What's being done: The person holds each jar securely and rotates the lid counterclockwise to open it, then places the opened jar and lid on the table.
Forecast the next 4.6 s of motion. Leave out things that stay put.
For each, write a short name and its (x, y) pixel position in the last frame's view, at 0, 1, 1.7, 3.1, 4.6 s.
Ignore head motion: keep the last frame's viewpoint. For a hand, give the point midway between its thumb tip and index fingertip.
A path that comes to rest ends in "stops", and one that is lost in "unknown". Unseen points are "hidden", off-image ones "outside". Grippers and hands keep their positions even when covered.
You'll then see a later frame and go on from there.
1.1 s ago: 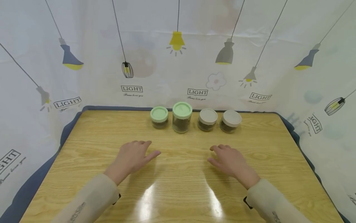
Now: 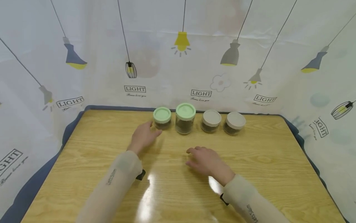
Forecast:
short clear jar with dark contents: (163, 124) (162, 123) (162, 123) (164, 148) (174, 166)
light green lid of the short jar: (162, 114) (162, 114) (162, 115) (164, 138) (176, 159)
left hand: (159, 125) (164, 119) (164, 119) (166, 140) (177, 160)

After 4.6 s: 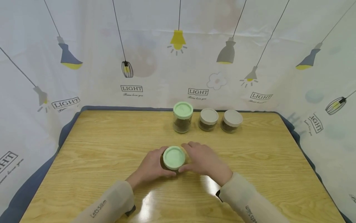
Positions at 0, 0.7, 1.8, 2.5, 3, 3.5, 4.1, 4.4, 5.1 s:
right hand: (181, 155) (173, 157) stops

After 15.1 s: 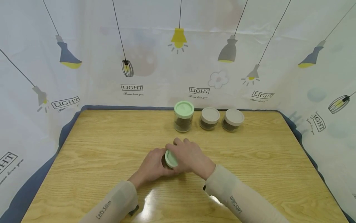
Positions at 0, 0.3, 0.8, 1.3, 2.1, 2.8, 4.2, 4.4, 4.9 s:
light green lid of the short jar: (175, 158) (175, 158) (176, 157) (175, 157) (175, 158) (175, 157) (176, 154) (176, 153) (181, 148)
right hand: (171, 157) (167, 153) (170, 155) (170, 157) (169, 155) (173, 156) (174, 153) (174, 153) (178, 147)

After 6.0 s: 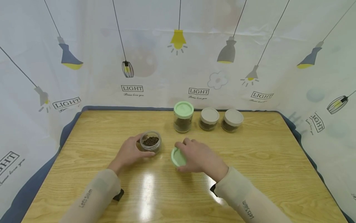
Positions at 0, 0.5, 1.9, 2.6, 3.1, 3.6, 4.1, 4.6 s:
light green lid of the short jar: (181, 157) (178, 161) (163, 164) (152, 171) (144, 171) stops
left hand: (153, 141) (149, 140) (146, 139) (135, 139) (129, 139) (129, 138) (131, 136) (140, 129)
right hand: (178, 155) (174, 159) (160, 162) (149, 165) (145, 165) (146, 168) (156, 162) (176, 150)

